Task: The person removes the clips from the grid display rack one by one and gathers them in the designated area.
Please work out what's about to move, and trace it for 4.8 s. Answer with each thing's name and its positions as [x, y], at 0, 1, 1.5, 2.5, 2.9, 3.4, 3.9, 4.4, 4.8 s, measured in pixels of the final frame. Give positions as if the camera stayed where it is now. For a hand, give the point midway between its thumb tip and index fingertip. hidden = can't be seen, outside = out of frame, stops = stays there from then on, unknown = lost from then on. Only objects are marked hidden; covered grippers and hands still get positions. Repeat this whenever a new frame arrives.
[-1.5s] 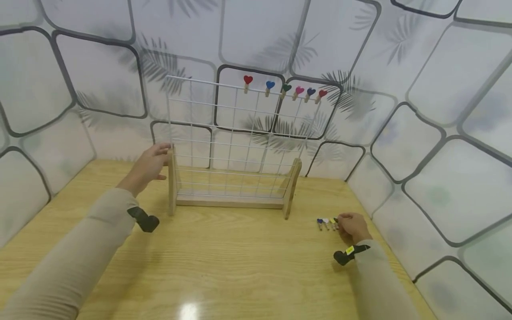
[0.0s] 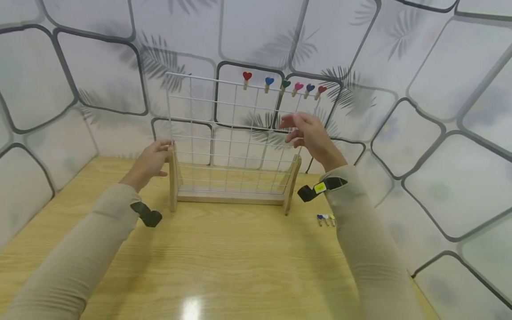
red heart clip: [246, 80] [246, 80] [246, 80] [257, 82] [280, 125] [309, 169] [331, 190] [345, 207] [342, 219]
right hand: [286, 117] [248, 64] [244, 78] [254, 80] [278, 122] [307, 165] [330, 186] [344, 202] [340, 216]

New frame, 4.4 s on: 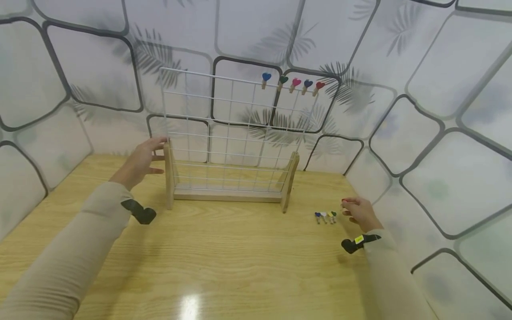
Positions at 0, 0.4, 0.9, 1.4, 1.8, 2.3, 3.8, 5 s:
red heart clip: [343, 205] [340, 217] stops
blue heart clip: [266, 80] [266, 80] [266, 80] [266, 80] [266, 80] [266, 80] [266, 81] [316, 185]
right hand: [342, 200] [338, 214] [338, 215] [334, 193] [319, 161] [294, 108] [267, 78] [316, 182]

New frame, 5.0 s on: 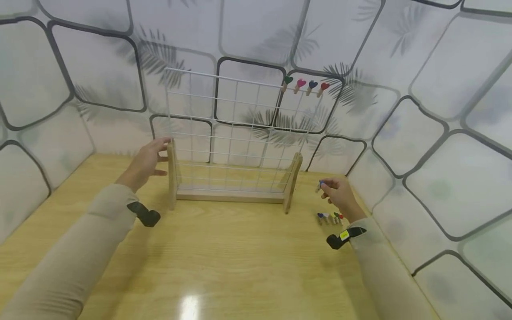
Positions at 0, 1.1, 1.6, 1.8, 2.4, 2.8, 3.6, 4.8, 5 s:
blue heart clip: [320, 186] [323, 228] [324, 232] stops
green heart clip: [287, 82] [287, 82] [287, 82] [287, 82] [287, 82] [287, 82] [286, 81] [300, 134] [308, 158]
right hand: [319, 183] [321, 226] [324, 207] [323, 186] [309, 137] [307, 86] [283, 79] [299, 131] [308, 153]

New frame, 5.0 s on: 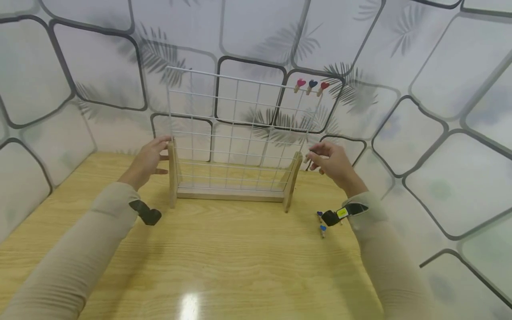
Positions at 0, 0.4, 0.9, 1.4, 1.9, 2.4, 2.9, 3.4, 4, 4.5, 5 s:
green heart clip: [308, 157] [320, 185] [330, 218] [330, 232] stops
pink heart clip: [299, 84] [299, 84] [299, 84] [299, 84] [299, 84] [299, 84] [299, 84] [299, 84] [299, 86] [303, 74] [310, 126]
right hand: [308, 153] [319, 181] [328, 212] [326, 229] [327, 221] [325, 184] [315, 133] [313, 76] [299, 82] [305, 74] [308, 123]

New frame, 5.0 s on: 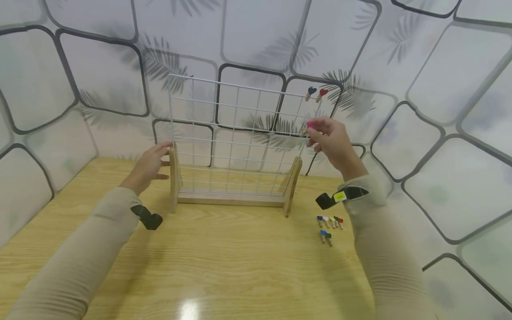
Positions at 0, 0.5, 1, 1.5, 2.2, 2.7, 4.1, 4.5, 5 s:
pink heart clip: [309, 131] [324, 176] [334, 207] [338, 233] [337, 236] stops
navy heart clip: [310, 92] [310, 92] [310, 92] [310, 92] [310, 92] [310, 92] [309, 92] [311, 93] [313, 106]
right hand: [306, 128] [322, 173] [330, 206] [334, 230] [335, 230] [333, 197] [310, 86] [310, 91] [312, 106]

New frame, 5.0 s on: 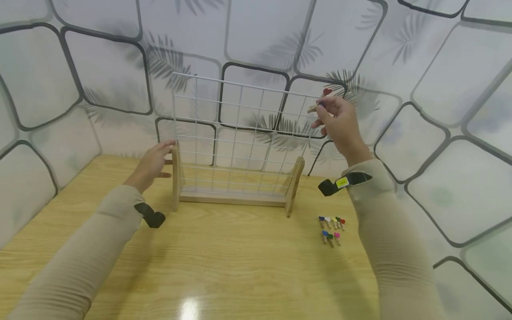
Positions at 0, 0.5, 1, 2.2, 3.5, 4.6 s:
navy heart clip: [317, 106] [329, 163] [333, 205] [346, 237] stops
left hand: [173, 142] [173, 142] [173, 142] [174, 142] [172, 132] [172, 133]
right hand: [316, 106] [325, 161] [330, 203] [347, 232] [344, 107] [330, 89]

